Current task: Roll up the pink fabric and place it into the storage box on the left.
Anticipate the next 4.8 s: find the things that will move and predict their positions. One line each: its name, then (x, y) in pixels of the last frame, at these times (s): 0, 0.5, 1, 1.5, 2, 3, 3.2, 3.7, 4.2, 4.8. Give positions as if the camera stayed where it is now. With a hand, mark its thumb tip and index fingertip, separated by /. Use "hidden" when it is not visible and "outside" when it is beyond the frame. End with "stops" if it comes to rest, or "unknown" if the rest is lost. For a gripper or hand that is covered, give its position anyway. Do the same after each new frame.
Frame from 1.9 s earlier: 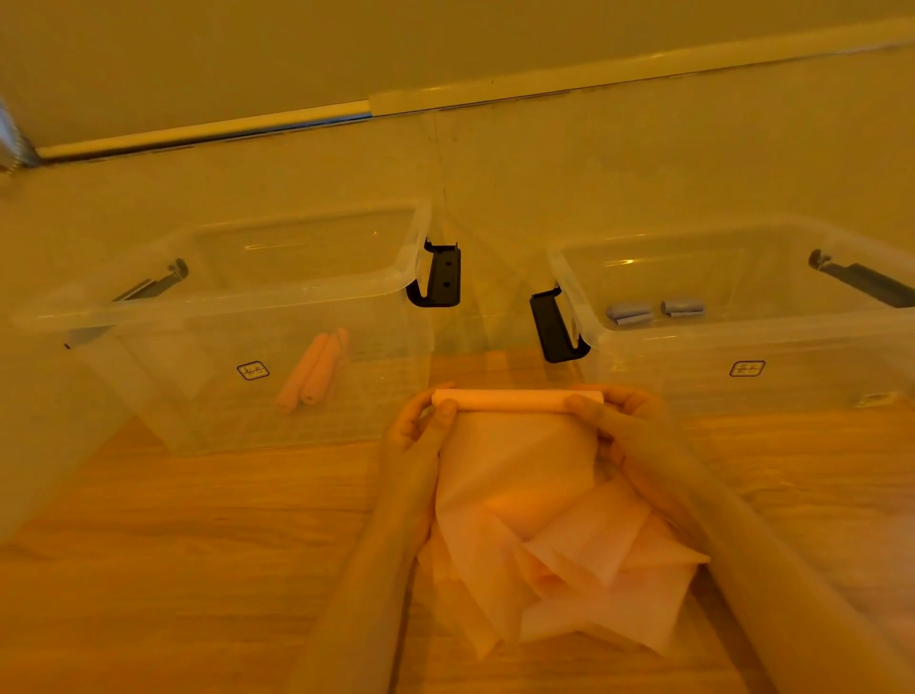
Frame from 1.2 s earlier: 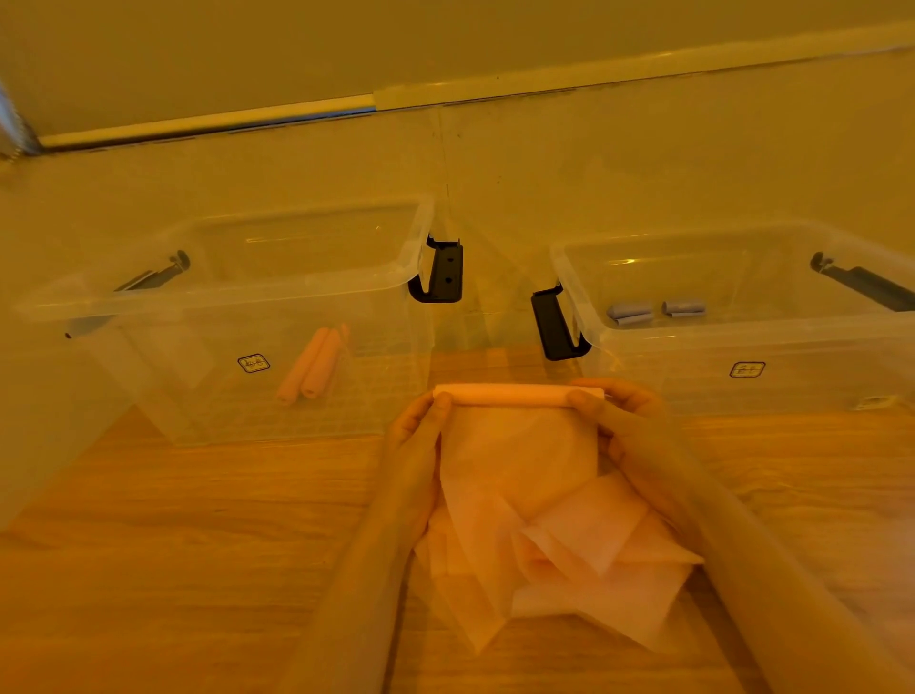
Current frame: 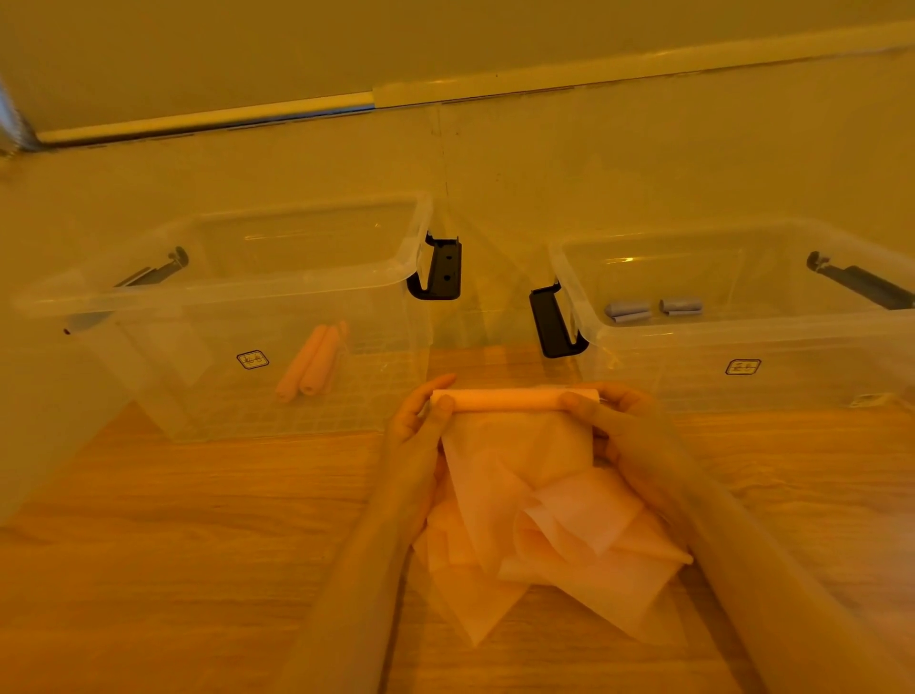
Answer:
left hand: (450, 389)/(455, 371) (459, 398)/(461, 388) (473, 413)/(446, 368) (464, 405)/(464, 391) (460, 400)/(462, 391) (460, 396)/(467, 398) (465, 400)/(471, 394) (463, 401)/(464, 389) (466, 404)/(463, 378) (464, 399)/(473, 387)
right hand: (560, 393)/(558, 385) (567, 390)/(561, 374) (576, 380)/(563, 381) (566, 395)/(560, 375) (569, 392)/(558, 396) (565, 407)/(558, 396) (569, 392)/(562, 401) (568, 407)/(556, 399) (573, 385)/(562, 394) (580, 377)/(568, 398)

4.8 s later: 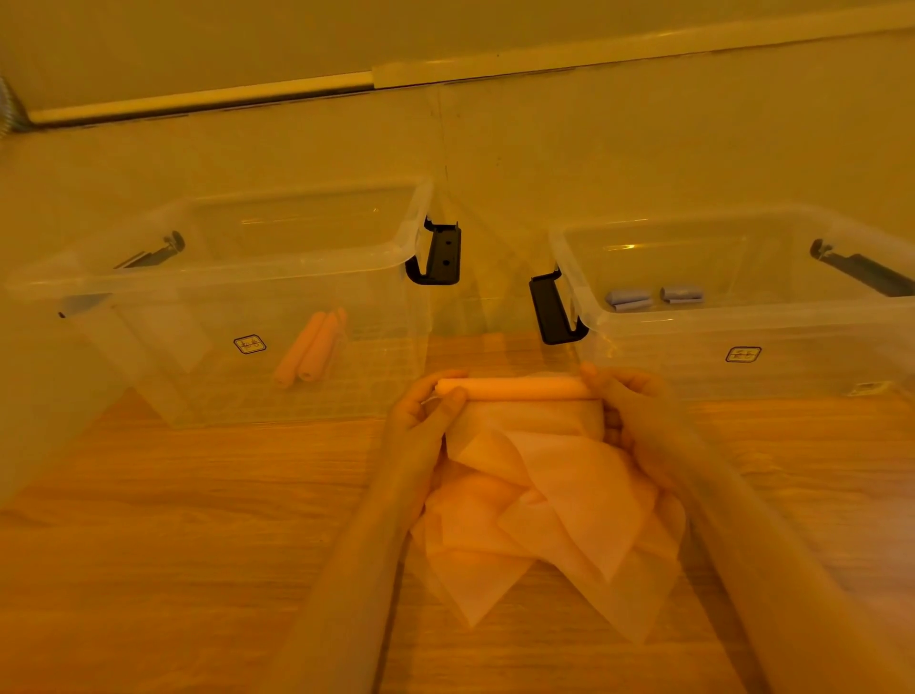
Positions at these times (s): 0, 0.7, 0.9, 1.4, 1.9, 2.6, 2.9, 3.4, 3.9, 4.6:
pink fabric strip: (518, 389) (519, 383) (521, 378) (518, 392) (521, 386) (518, 381) (528, 360) (592, 334) (580, 347) (554, 380)
left hand: (463, 384)/(471, 372) (462, 385)/(459, 366) (460, 394)/(467, 378) (462, 384)/(467, 376) (464, 382)/(464, 367) (449, 374)/(463, 387) (451, 352)/(461, 358) (502, 321)/(495, 301) (491, 344)/(490, 327) (486, 364)/(476, 346)
right hand: (579, 363)/(567, 383) (574, 372)/(564, 373) (573, 386)/(571, 360) (570, 371)/(562, 377) (566, 389)/(569, 366) (575, 361)/(564, 379) (592, 337)/(583, 348) (691, 301)/(658, 316) (676, 317)/(640, 321) (618, 355)/(605, 368)

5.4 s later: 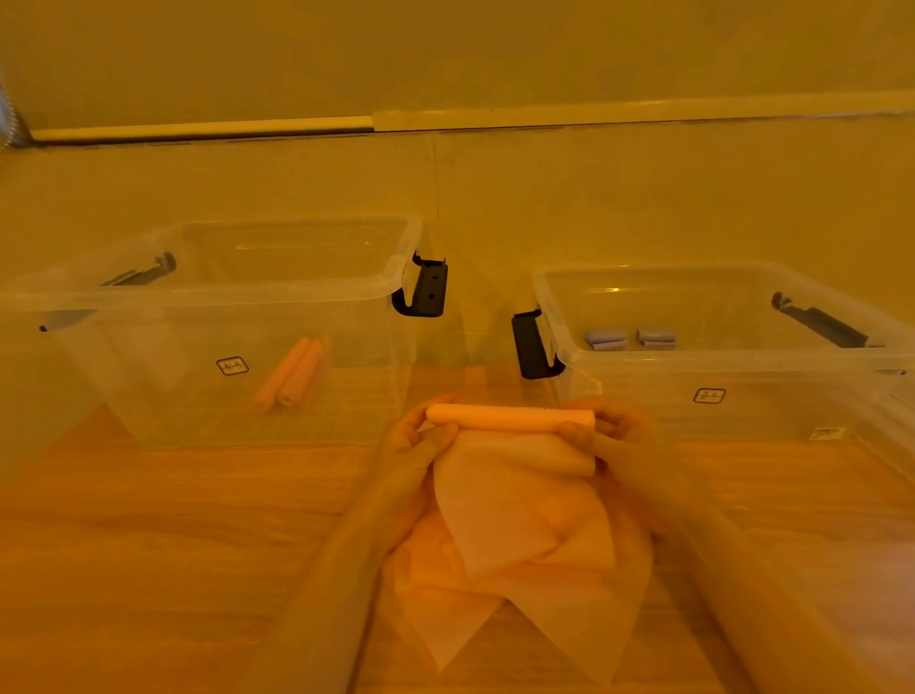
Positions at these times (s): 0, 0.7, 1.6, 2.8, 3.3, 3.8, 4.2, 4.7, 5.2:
left hand: (460, 419)/(456, 393) (449, 405)/(465, 405) (478, 427)/(472, 417) (464, 416)/(473, 404) (459, 415)/(468, 403) (457, 412)/(467, 411) (450, 410)/(466, 409) (456, 414)/(469, 411) (455, 414)/(466, 418)
right hand: (560, 422)/(558, 404) (571, 419)/(561, 409) (573, 411)/(556, 418) (582, 404)/(571, 405) (573, 417)/(567, 404) (571, 418)/(562, 405) (574, 413)/(558, 406) (572, 417)/(560, 421) (569, 430)/(565, 403)

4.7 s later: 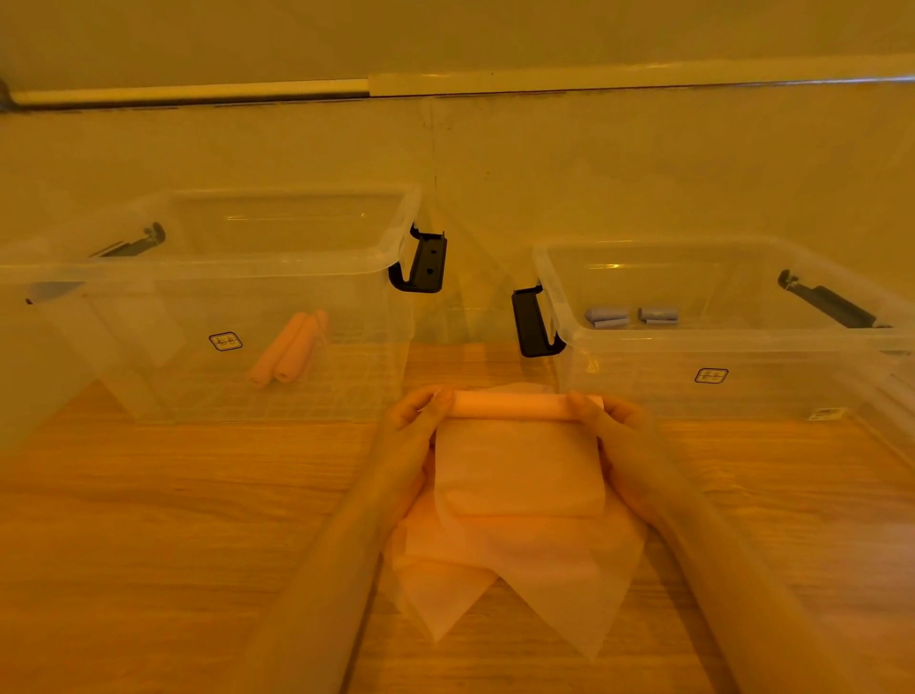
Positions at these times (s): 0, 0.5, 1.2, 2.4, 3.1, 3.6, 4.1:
right hand: (568, 392)/(555, 396) (564, 405)/(560, 378) (562, 403)/(563, 380) (563, 399)/(571, 373) (572, 397)/(572, 376) (565, 399)/(565, 384) (559, 407)/(561, 380)

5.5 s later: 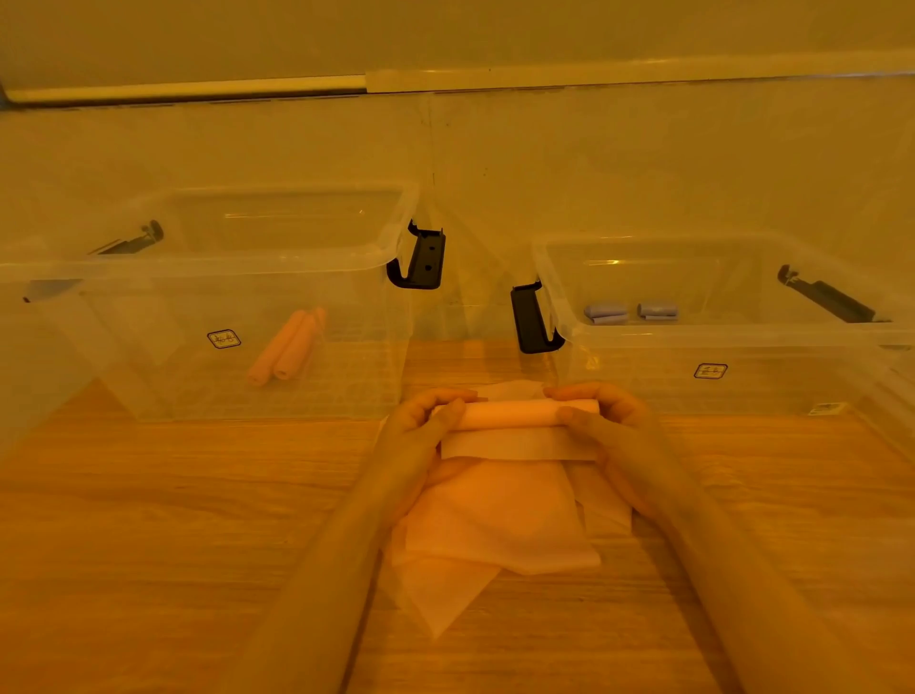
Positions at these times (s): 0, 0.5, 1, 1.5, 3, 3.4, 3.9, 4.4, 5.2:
pink fabric strip: (516, 415) (519, 411) (523, 403) (503, 382) (248, 197) (249, 253) (300, 318) (309, 335) (315, 343)
left hand: (465, 400)/(478, 393) (471, 408)/(478, 399) (482, 425)/(487, 400) (482, 418)/(488, 372) (242, 206)/(259, 192) (241, 232)/(258, 213) (241, 242)/(256, 227) (242, 243)/(256, 228) (198, 115)/(198, 80)
right hand: (555, 406)/(547, 392) (566, 407)/(566, 368) (565, 398)/(558, 369) (539, 359)/(536, 343) (284, 211)/(291, 208) (281, 266)/(285, 257) (326, 318)/(323, 323) (324, 304)/(328, 309) (259, 132)/(272, 105)

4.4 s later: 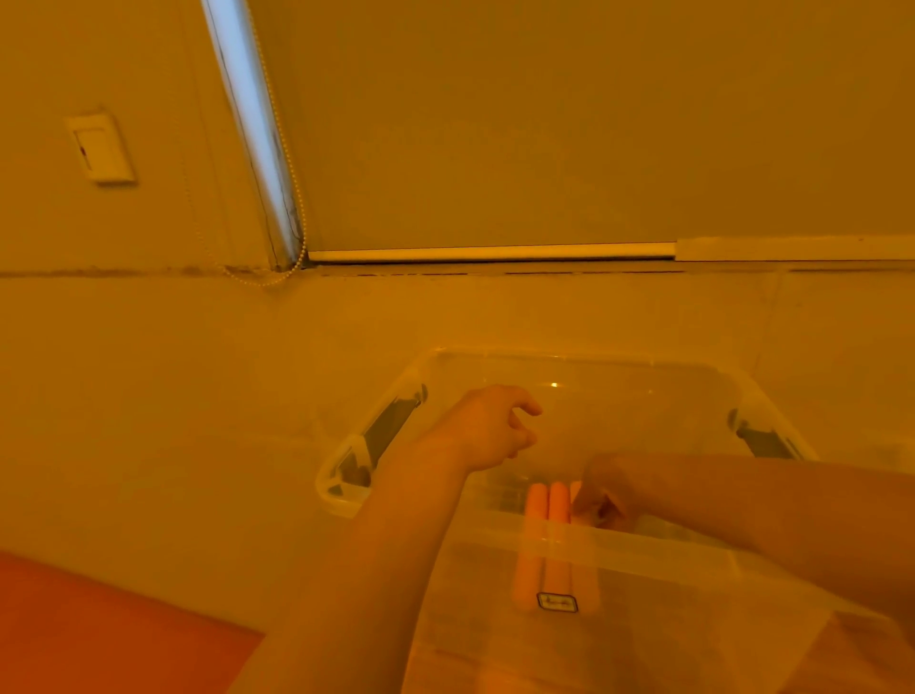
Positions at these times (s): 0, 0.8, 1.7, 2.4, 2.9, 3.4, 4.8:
left hand: (531, 432)/(539, 410) (631, 362)/(622, 313) outside outside outside outside outside
right hand: (581, 488)/(574, 486) (719, 393)/(703, 339) outside outside outside outside outside

